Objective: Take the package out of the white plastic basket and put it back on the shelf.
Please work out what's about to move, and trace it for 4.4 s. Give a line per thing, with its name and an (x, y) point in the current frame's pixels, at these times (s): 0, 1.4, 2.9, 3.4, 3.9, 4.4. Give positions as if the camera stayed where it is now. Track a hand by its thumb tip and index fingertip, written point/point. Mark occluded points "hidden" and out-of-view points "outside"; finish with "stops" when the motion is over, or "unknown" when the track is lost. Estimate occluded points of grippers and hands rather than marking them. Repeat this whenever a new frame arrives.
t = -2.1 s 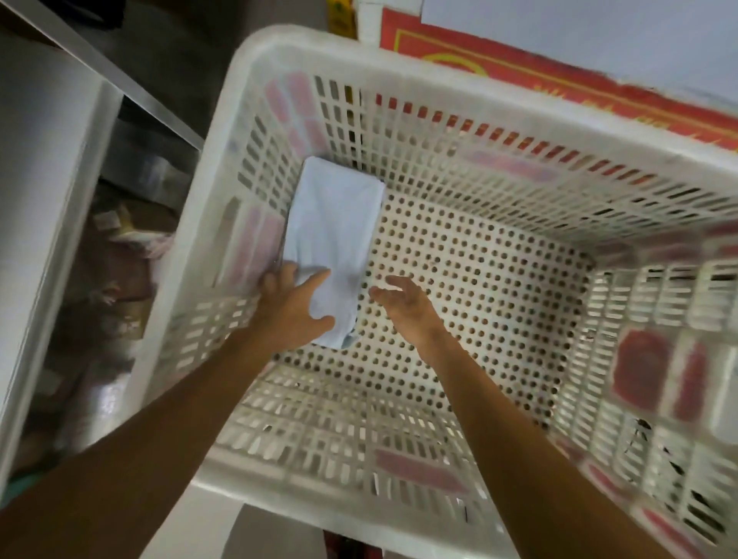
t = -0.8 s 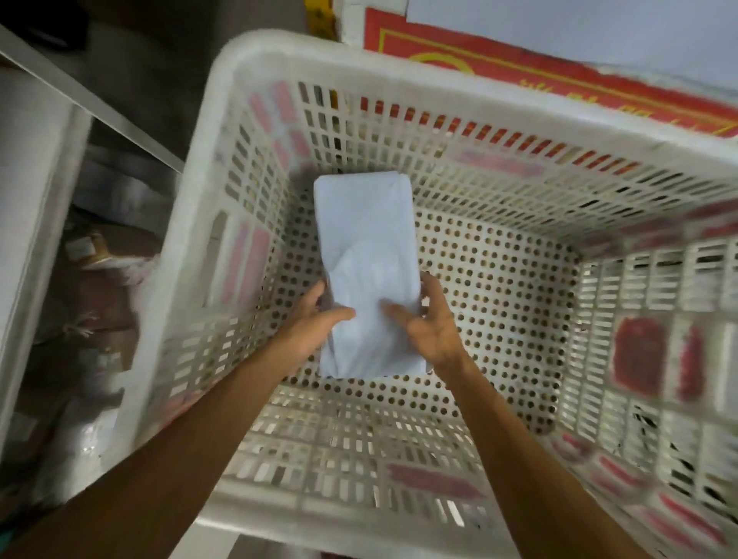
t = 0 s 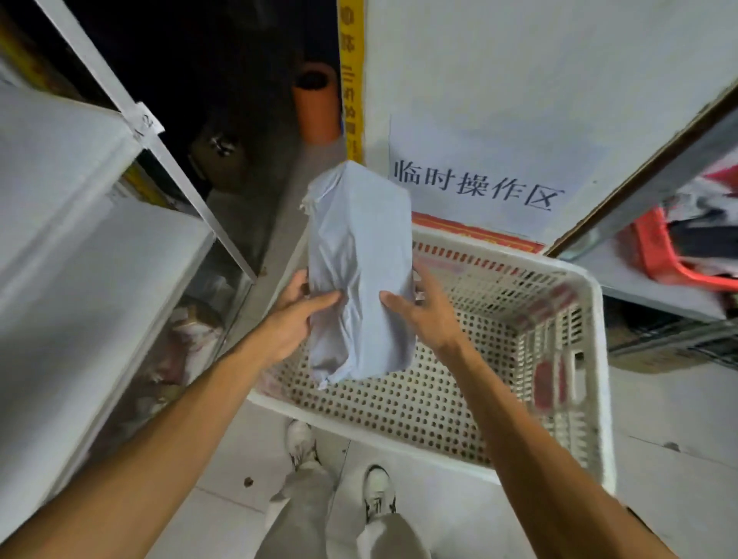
light blue plastic mailer package: (360, 272) outside hidden hidden hidden hidden
left hand: (341, 298)/(332, 274) outside unknown
right hand: (380, 293)/(403, 261) outside unknown

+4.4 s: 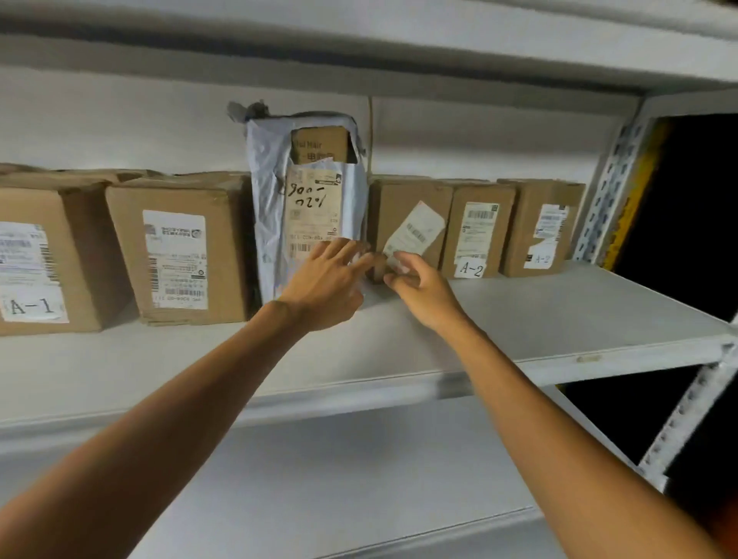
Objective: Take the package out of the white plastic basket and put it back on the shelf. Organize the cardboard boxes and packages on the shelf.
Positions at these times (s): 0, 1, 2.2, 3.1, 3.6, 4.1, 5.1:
small cardboard box with torn A-2 label: (543, 227) (543, 227) (525, 223) (512, 224) (513, 228) (513, 228) hidden
left hand: (359, 286)/(379, 254) (501, 261)/(522, 231) (494, 262)/(519, 230) (472, 264)/(495, 238) (487, 285)/(491, 258) (299, 336)/(292, 299) outside
right hand: (385, 274)/(387, 254) (554, 239)/(580, 224) (534, 237)/(540, 222) (523, 237)/(530, 221) (518, 264)/(515, 258) (358, 314)/(359, 279) outside

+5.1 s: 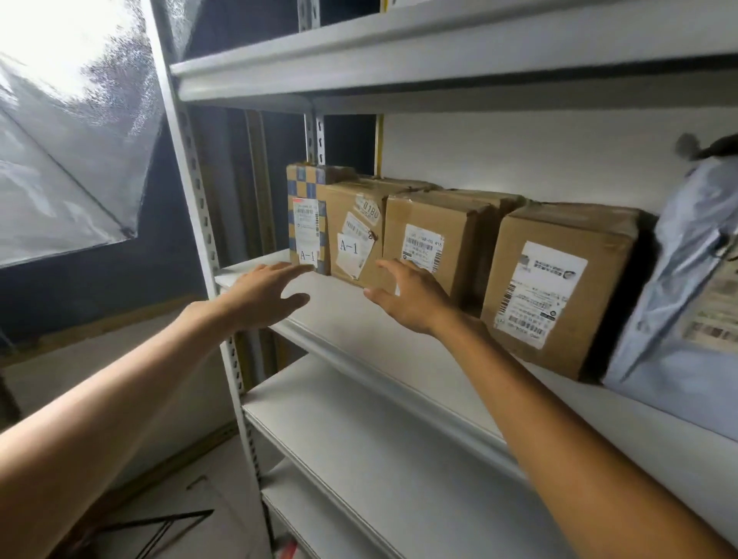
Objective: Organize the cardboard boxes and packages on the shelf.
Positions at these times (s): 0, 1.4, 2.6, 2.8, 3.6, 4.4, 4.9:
blue checkered cardboard box labeled A-1: (309, 219) (313, 216) (322, 217) stops
cardboard box with A-1 and 0180 stickers: (355, 234) (352, 231) (360, 232) (363, 233) (371, 237) (370, 235) (365, 234)
plain cardboard box labeled A-1: (432, 248) (432, 248) (424, 255) (426, 255) (450, 262) (446, 259) (437, 258)
left hand: (310, 291)/(315, 258) (298, 217)/(298, 200) (314, 219)/(319, 201) (313, 225)/(316, 203) (314, 228)/(326, 217) (323, 226)/(323, 207) (319, 228)/(326, 210)
right hand: (365, 286)/(375, 258) (349, 203)/(360, 182) (360, 212)/(387, 192) (363, 211)/(390, 192) (405, 213)/(424, 184) (386, 224)/(431, 195) (373, 233)/(406, 187)

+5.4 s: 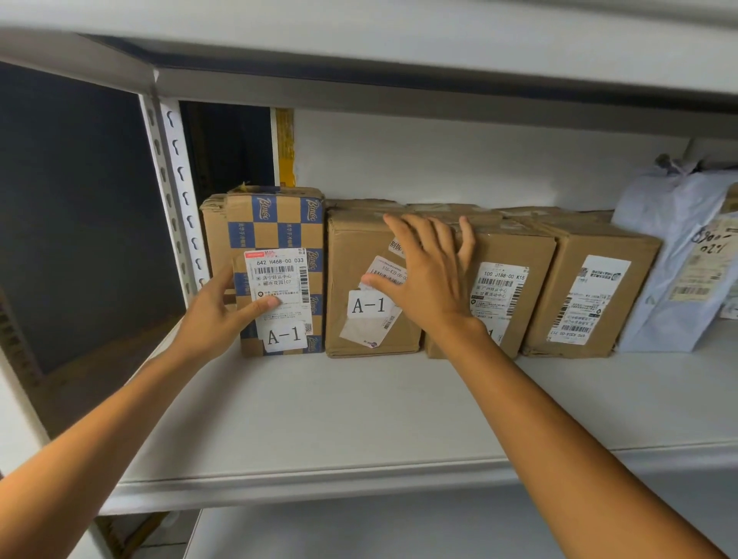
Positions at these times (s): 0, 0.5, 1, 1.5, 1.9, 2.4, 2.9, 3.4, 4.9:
blue checkered cardboard box labeled A-1: (277, 273) (283, 274) (303, 272) stops
cardboard box with A-1 and 0180 stickers: (375, 286) (385, 287) (404, 287) (407, 288) (406, 288) (401, 289) (401, 289) (401, 289) (418, 289)
plain cardboard box labeled A-1: (489, 290) (491, 291) (511, 290) stops
left hand: (273, 295)/(257, 259) (277, 297)/(267, 264) (294, 294)/(281, 260) (299, 299)/(284, 262) (290, 308)/(274, 253) (229, 267)/(222, 232) (250, 278)/(221, 244) (247, 258)/(224, 238) (450, 309)/(393, 262)
right hand: (362, 274)/(392, 214) (374, 276)/(408, 219) (396, 277)/(427, 217) (410, 277)/(435, 221) (399, 271)/(423, 216) (332, 239)/(345, 182) (324, 230)/(330, 190) (336, 237)/(351, 194) (587, 307)/(658, 267)

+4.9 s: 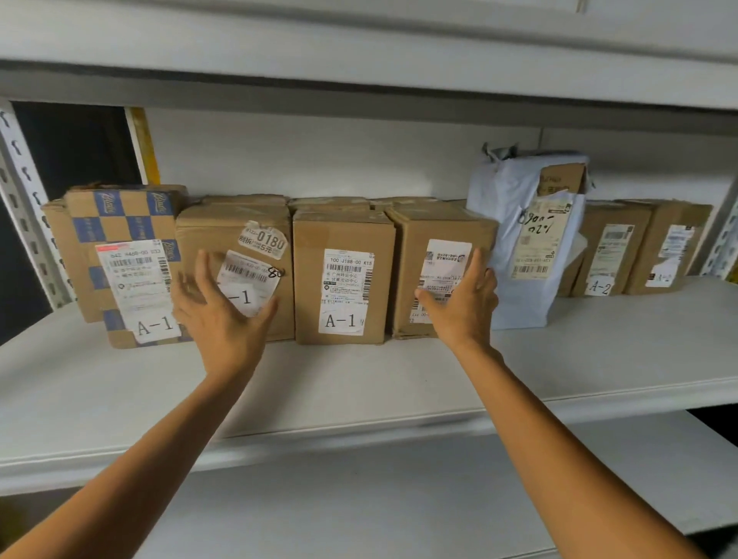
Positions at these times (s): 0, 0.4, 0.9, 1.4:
light blue plastic mailer package: (533, 240) (533, 240) (533, 240) (517, 242)
left hand: (279, 295)/(207, 251) (290, 291)/(206, 246) (293, 306)/(252, 265) (439, 324)/(458, 283)
right hand: (418, 288)/(480, 248) (407, 294)/(476, 250) (443, 295)/(482, 261) (523, 275)/(559, 264)

